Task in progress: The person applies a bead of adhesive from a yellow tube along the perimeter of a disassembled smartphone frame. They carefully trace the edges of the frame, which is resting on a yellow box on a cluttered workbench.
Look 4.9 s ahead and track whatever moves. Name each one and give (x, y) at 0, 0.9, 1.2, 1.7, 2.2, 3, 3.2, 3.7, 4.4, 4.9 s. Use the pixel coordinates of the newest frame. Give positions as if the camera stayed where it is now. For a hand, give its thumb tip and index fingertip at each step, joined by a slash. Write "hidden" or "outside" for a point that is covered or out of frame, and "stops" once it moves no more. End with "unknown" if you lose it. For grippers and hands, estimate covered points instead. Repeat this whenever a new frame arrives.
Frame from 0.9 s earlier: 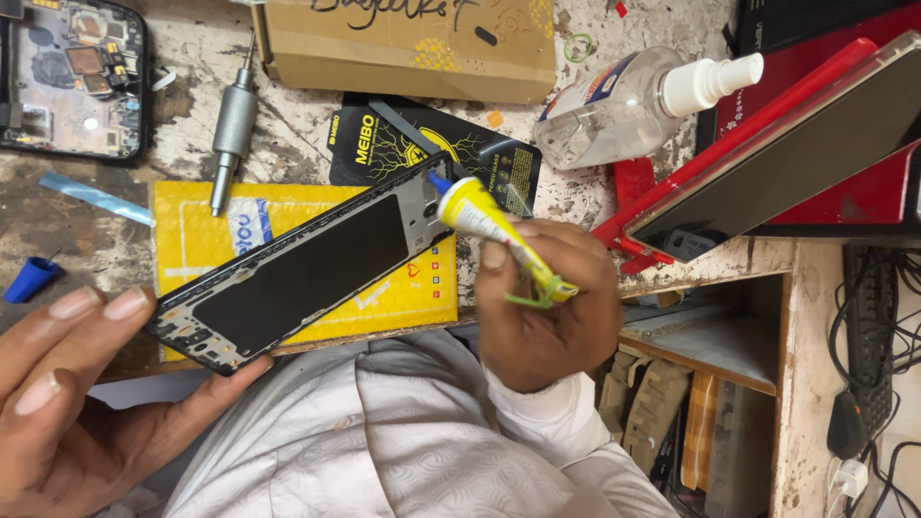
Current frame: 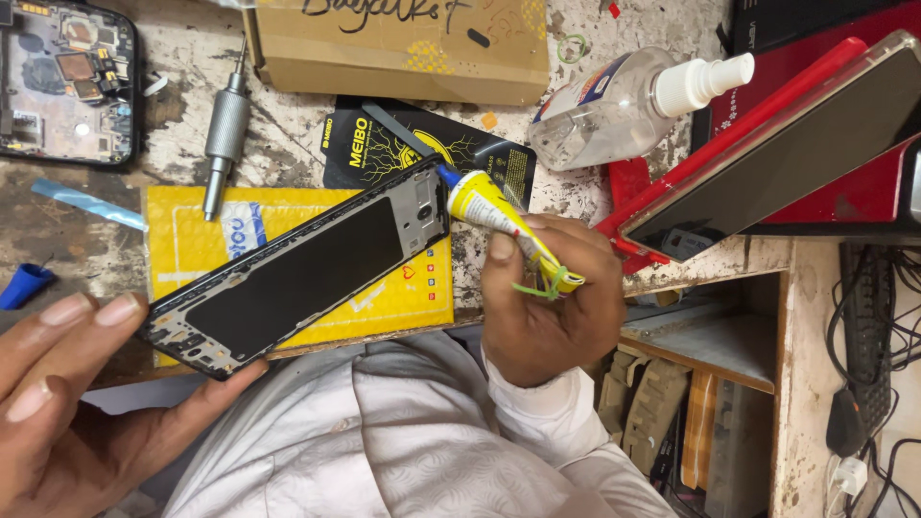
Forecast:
black smartphone frame: (295, 270) (295, 271) (302, 268) (301, 273) (304, 275) (318, 290) stops
yellow adhesive tube: (507, 227) (480, 240) (462, 248) (451, 256) (568, 271) (673, 273) (686, 279) (542, 314) (516, 352) (510, 359)
small blue tube cap: (24, 285) (24, 285) (24, 285) (24, 285) (24, 285) (24, 285) (24, 285) (100, 300) (336, 350) (330, 358)
left hand: (185, 365)/(132, 340) (227, 348)/(46, 369) (233, 351)/(58, 372) (231, 355)/(66, 377) (249, 372)/(92, 300) (71, 487)/outside outside (76, 415)/(40, 399) outside outside
right hand: (495, 238)/(536, 233) (472, 254)/(511, 248) (460, 264)/(497, 256) (452, 271)/(488, 265) (561, 288)/(592, 270) (646, 302)/(687, 262) (650, 309)/(689, 260) (555, 342)/(576, 296) (522, 380)/(552, 331) (517, 388)/(550, 336)

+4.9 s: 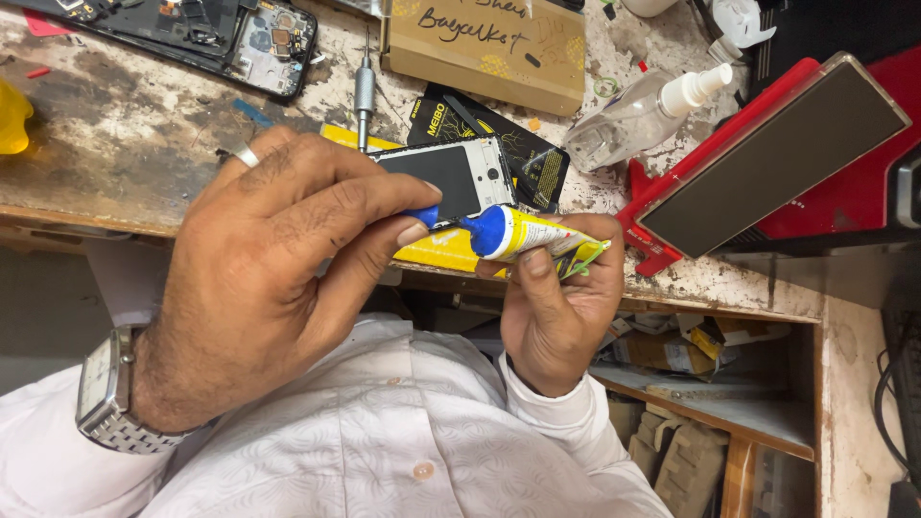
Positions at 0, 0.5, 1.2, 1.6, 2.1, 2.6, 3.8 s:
yellow adhesive tube: (535, 237) (531, 239) (532, 239) (532, 237) (531, 236) (531, 237) (506, 238)
small blue tube cap: (423, 217) (421, 217) (418, 217) (421, 217) (422, 217) (422, 217) (398, 227)
left hand: (409, 230)/(421, 195) (407, 229)/(415, 195) (405, 232)/(414, 196) (404, 232)/(413, 196) (403, 233)/(412, 197) (403, 233)/(412, 197) (371, 241)/(375, 220)
right hand: (539, 251)/(564, 228) (536, 252)/(558, 229) (536, 252)/(558, 232) (534, 252)/(556, 229) (534, 250)/(557, 227) (535, 250)/(556, 228) (498, 252)/(529, 239)

